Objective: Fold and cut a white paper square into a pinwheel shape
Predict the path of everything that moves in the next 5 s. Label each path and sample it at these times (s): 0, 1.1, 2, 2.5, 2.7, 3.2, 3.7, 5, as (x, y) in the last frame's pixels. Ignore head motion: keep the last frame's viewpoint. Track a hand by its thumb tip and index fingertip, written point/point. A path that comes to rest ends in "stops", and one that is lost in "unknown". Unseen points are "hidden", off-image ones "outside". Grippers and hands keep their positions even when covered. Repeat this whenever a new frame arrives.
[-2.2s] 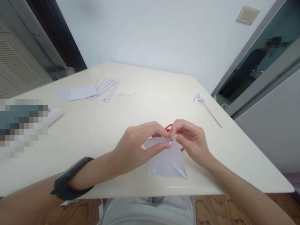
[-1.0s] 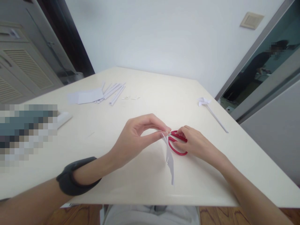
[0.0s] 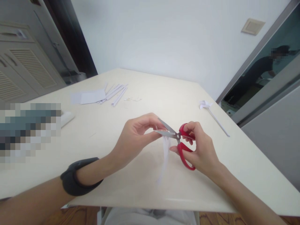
red-handled scissors: (179, 138) (180, 137) (179, 139) (180, 139) (186, 135) (180, 140) stops

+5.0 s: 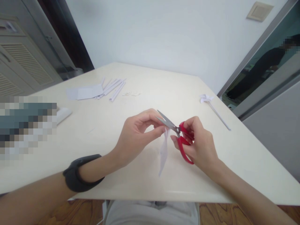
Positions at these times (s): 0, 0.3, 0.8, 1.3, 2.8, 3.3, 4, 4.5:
white paper square: (163, 152) (162, 143) (163, 134) (159, 133) (168, 147) (169, 158) (163, 156) (162, 153)
red-handled scissors: (180, 133) (189, 122) (185, 125) (185, 127) (188, 124) (194, 127) (184, 133) (178, 133)
left hand: (167, 127)/(168, 130) (167, 123)/(166, 126) (161, 118)/(160, 120) (157, 114)/(155, 116) (171, 137)/(177, 133) (175, 137)/(176, 137) (170, 136)/(176, 134) (169, 127)/(171, 127)
right hand: (176, 140)/(186, 132) (180, 128)/(187, 126) (178, 135)/(183, 130) (176, 140)/(182, 132) (178, 135)/(182, 131) (178, 137)/(191, 125) (177, 140)/(185, 130) (171, 144)/(180, 132)

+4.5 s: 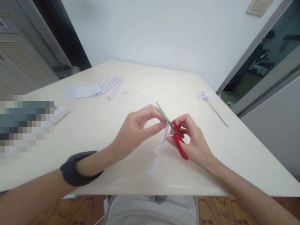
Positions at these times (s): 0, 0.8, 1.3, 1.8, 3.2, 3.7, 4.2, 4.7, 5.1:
white paper square: (158, 149) (154, 149) (154, 149) (152, 148) (154, 146) (154, 145) (157, 154) (159, 153) (161, 136)
red-handled scissors: (174, 130) (172, 127) (172, 128) (172, 129) (174, 128) (174, 128) (174, 125) (175, 128) (182, 138)
left hand: (166, 124)/(168, 124) (163, 123)/(166, 126) (163, 123)/(165, 125) (161, 124)/(165, 126) (164, 123)/(166, 122) (165, 122)/(167, 124) (167, 126)/(166, 127) (168, 130)/(168, 126) (161, 116)/(160, 113)
right hand: (167, 140)/(177, 129) (170, 141)/(178, 126) (169, 141)/(177, 127) (169, 139)/(178, 127) (170, 139)/(178, 128) (169, 137)/(180, 130) (174, 127)/(177, 123) (175, 131)/(173, 126) (179, 120)/(173, 126)

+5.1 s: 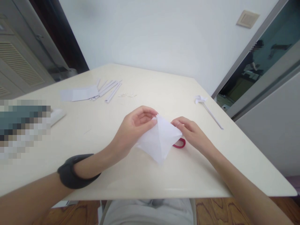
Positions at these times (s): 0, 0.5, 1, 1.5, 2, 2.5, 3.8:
white paper square: (158, 139) (157, 132) (159, 145) (162, 165) (161, 161) (163, 161) (146, 142)
red-handled scissors: (179, 142) (179, 142) (179, 142) (179, 142) (179, 142) (179, 142) (179, 122)
left hand: (158, 120)/(157, 117) (151, 118)/(152, 111) (164, 135)/(165, 133) (172, 142)/(169, 148) (172, 143)/(173, 141) (167, 136)/(168, 139) (158, 120)/(156, 122)
right hand: (176, 124)/(170, 129) (176, 122)/(175, 127) (168, 134)/(168, 137) (171, 136)/(169, 135) (170, 137)/(171, 140) (170, 132)/(170, 133) (177, 123)/(176, 131)

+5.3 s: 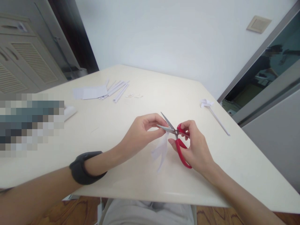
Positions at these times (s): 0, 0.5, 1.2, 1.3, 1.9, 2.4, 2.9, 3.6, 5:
white paper square: (160, 151) (160, 152) (162, 152) (162, 151) (164, 149) (163, 138) (161, 134) (163, 158) (159, 151)
red-handled scissors: (178, 134) (177, 135) (182, 135) (185, 131) (180, 130) (184, 142) (182, 138) (182, 138) (185, 125)
left hand: (167, 130)/(167, 130) (166, 131)/(169, 131) (170, 130)/(168, 132) (170, 130)/(169, 132) (167, 124)/(165, 124) (162, 118)/(160, 118) (159, 117)/(158, 116) (172, 142)/(174, 138) (172, 129)/(170, 130)
right hand: (172, 142)/(180, 132) (172, 140)/(181, 133) (176, 138)/(185, 134) (177, 134)/(186, 132) (177, 133)/(179, 129) (179, 132)/(177, 134) (182, 128)/(181, 134) (175, 137)/(179, 144) (180, 133)/(183, 128)

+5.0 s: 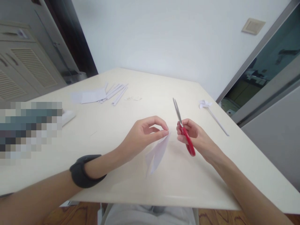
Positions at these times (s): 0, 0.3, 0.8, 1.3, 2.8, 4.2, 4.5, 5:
red-handled scissors: (183, 127) (183, 132) (174, 135) (173, 136) (181, 133) stops
left hand: (169, 131)/(167, 132) (169, 131)/(166, 132) (168, 130)/(167, 132) (166, 131)/(167, 132) (169, 133)/(168, 134) (172, 147)/(177, 137) (170, 146)/(176, 139) (167, 141)/(170, 136)
right hand: (178, 135)/(181, 129) (173, 138)/(178, 132) (172, 144)/(177, 133) (171, 145)/(176, 134) (173, 137)/(181, 136) (173, 140)/(177, 135) (172, 139)/(177, 135) (173, 136)/(177, 135)

